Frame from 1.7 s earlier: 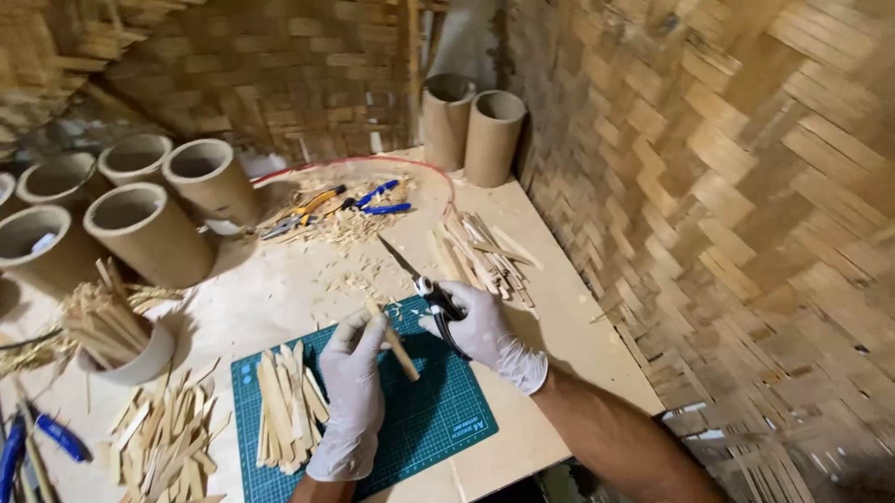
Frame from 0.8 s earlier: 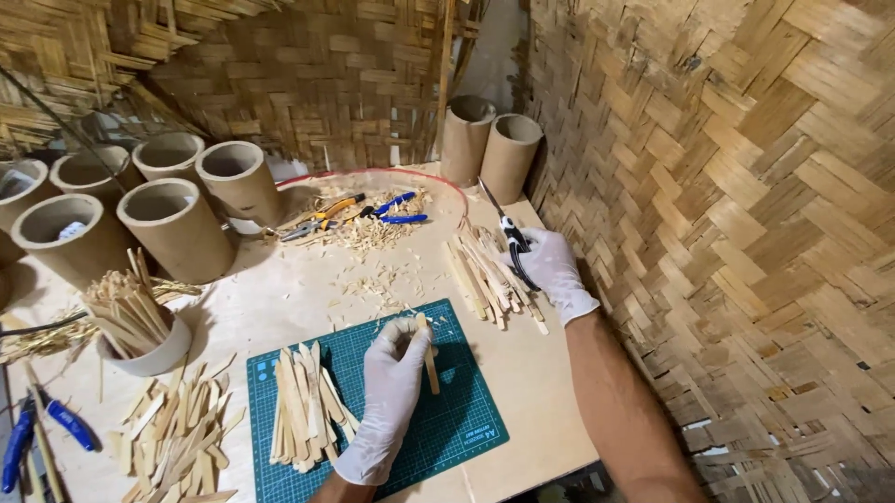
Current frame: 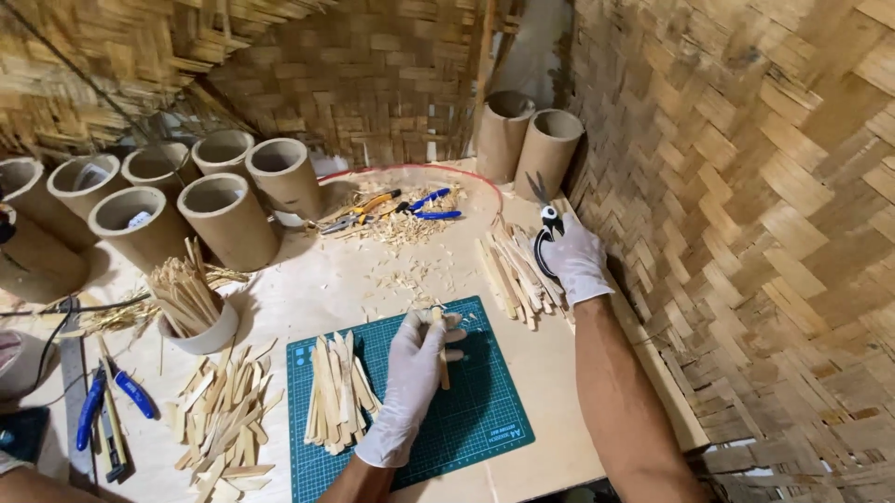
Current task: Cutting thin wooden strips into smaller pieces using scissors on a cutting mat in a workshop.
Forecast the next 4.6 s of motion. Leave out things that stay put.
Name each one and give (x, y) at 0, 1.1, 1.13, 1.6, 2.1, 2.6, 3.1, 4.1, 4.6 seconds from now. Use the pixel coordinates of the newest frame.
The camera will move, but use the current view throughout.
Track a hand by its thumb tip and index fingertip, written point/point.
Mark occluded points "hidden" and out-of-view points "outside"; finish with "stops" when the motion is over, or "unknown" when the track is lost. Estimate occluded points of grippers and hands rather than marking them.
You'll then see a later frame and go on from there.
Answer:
black and white scissors: (550, 221) (572, 232) (574, 233) (584, 238) (547, 249) (572, 253) (589, 299) (461, 339) (455, 337)
flat wooden stick: (441, 348) hidden hidden (499, 334) (447, 349) (439, 348) (446, 355) (430, 349) (436, 349)
left hand: (442, 320)/(448, 322) (518, 275)/(508, 278) (516, 276)/(507, 279) (509, 297)/(503, 296) (441, 328)/(438, 313) (439, 327)/(434, 317) (452, 334)/(449, 327) (427, 320)/(422, 313) (439, 319)/(433, 311)
right hand: (540, 234)/(558, 226) (573, 252)/(570, 242) (576, 253)/(573, 242) (585, 264)/(577, 251) (554, 266)/(549, 243) (570, 277)/(573, 246) (573, 319)/(582, 307) (455, 375)/(451, 343) (451, 368)/(446, 348)

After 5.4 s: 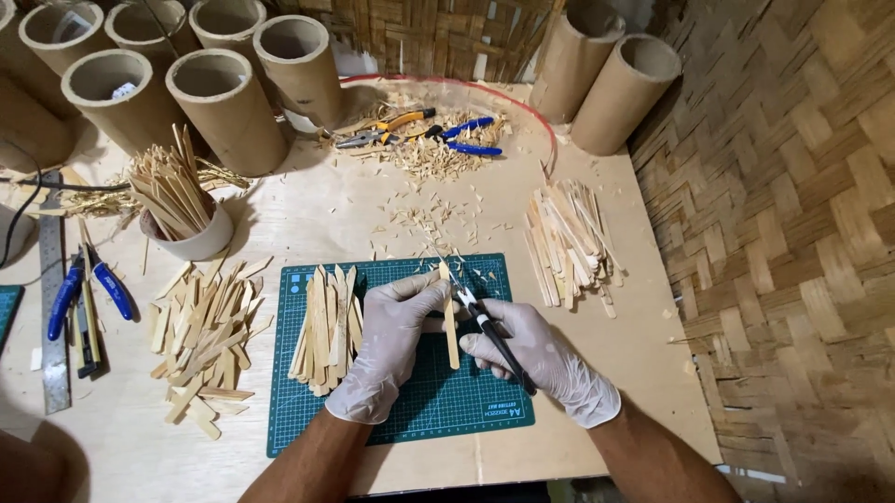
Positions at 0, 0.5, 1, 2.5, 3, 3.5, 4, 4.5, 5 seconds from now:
black and white scissors: (474, 307) (468, 305) (470, 306) (466, 308) (469, 308) (477, 314) (473, 314) (500, 272) (621, 223)
flat wooden stick: (449, 316) (446, 320) (449, 323) (443, 317) (447, 320) (455, 326) (454, 328) (428, 308) hidden
left hand: (457, 283)/(452, 275) (457, 286)/(453, 278) (460, 289)/(452, 278) (441, 277)/(442, 273) (446, 278)/(448, 276) (452, 289)/(452, 291) (448, 293)/(448, 292) (428, 273)/(430, 272) (326, 276)/(304, 262)
right hand: (460, 343)/(457, 321) (459, 345)/(456, 332) (451, 332)/(456, 331) (454, 347)/(452, 319) (456, 346)/(453, 327) (457, 343)/(457, 333) (453, 342)/(457, 337) (479, 302)/(481, 279) (584, 243)/(605, 219)

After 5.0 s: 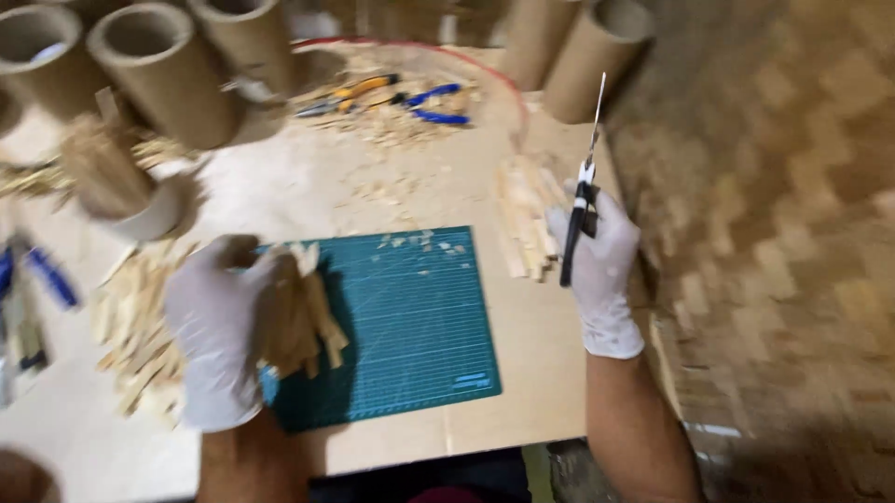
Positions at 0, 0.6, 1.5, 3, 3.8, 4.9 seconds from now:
black and white scissors: (583, 189) (562, 195) (600, 200) (512, 233) (438, 267) (435, 274)
flat wooden stick: hidden hidden hidden (460, 223) (408, 277) (414, 275)
left hand: (280, 251)/(256, 238) (459, 285)/(460, 268) (452, 286)/(455, 269) (444, 268)/(441, 245) (423, 251)/(408, 223) (415, 250)/(406, 230)
right hand: (547, 210)/(568, 185) (560, 213)/(572, 185) (596, 211)/(599, 198) (477, 266)/(485, 235) (424, 299)/(426, 285) (414, 305)/(419, 275)

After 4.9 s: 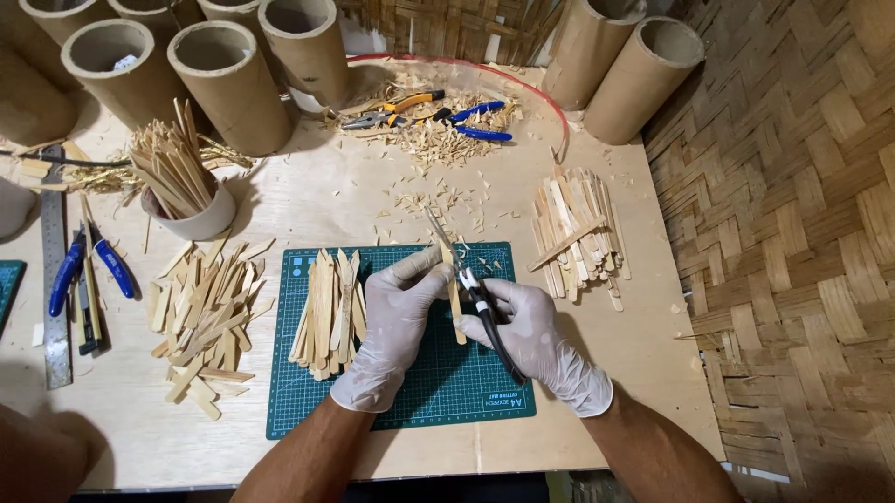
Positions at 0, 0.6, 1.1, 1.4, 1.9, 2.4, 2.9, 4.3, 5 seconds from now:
left hand: (457, 266)/(447, 245) (461, 278)/(454, 256) (463, 277)/(457, 260) (467, 277)/(463, 264) (455, 271)/(452, 255) (444, 254)/(443, 249) (443, 261)/(437, 249) (446, 262)/(438, 251) (447, 267)/(443, 260)
right hand: (452, 321)/(458, 290) (467, 320)/(464, 303) (462, 320)/(469, 311) (464, 322)/(470, 315) (465, 301)/(464, 298) (464, 313)/(464, 290) (460, 325)/(460, 305) (455, 329)/(454, 312) (453, 324)/(453, 313)

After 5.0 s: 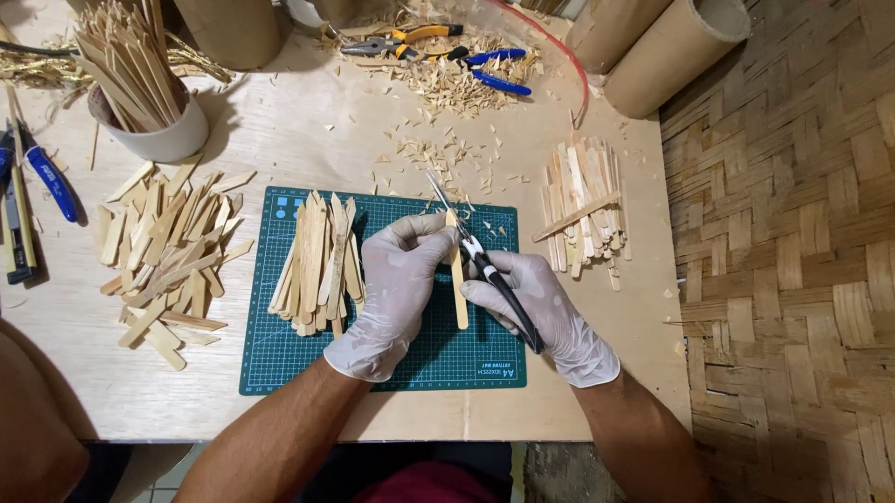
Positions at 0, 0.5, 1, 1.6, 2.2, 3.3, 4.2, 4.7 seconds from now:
black and white scissors: (480, 258) (476, 258) (488, 243) (544, 222) (682, 185) (660, 186) (661, 185) (602, 129)
flat wooden stick: (457, 271) (458, 272) (453, 260) (360, 262) hidden hidden hidden hidden
left hand: (462, 230)/(456, 222) (460, 234)/(454, 222) (454, 223)/(445, 205) (385, 214)/(364, 184) (453, 233)/(452, 217) (547, 232)/(547, 226) (516, 268)/(527, 254) (515, 275)/(522, 265)
right hand: (462, 292)/(460, 280) (463, 291)/(463, 288) (471, 273)/(469, 266) (517, 244)/(532, 229) (642, 196)/(669, 185) (648, 198)/(654, 186) (628, 208)/(649, 187) (585, 150)/(606, 127)

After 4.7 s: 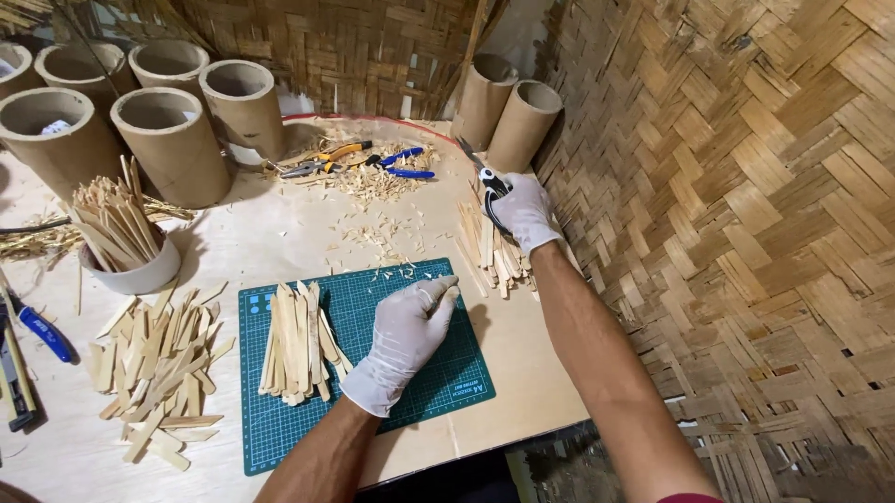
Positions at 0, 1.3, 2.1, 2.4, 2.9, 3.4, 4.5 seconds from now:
black and white scissors: (491, 182) (478, 211) (474, 248) (447, 270) (447, 286) (430, 293) (436, 298)
flat wooden stick: hidden hidden (462, 278) (438, 296) (415, 298) (407, 296) (414, 305)
left hand: (454, 290)/(457, 282) (450, 286)/(454, 279) (449, 275)/(444, 257) (437, 278)/(433, 272) (413, 273)/(411, 270) (420, 269)/(411, 259) (417, 282)/(410, 270)
right hand: (484, 198)/(494, 180) (488, 221)/(492, 206) (458, 284)/(460, 241) (434, 300)/(440, 259) (435, 315)/(432, 292) (428, 325)/(421, 308) (431, 332)/(426, 314)

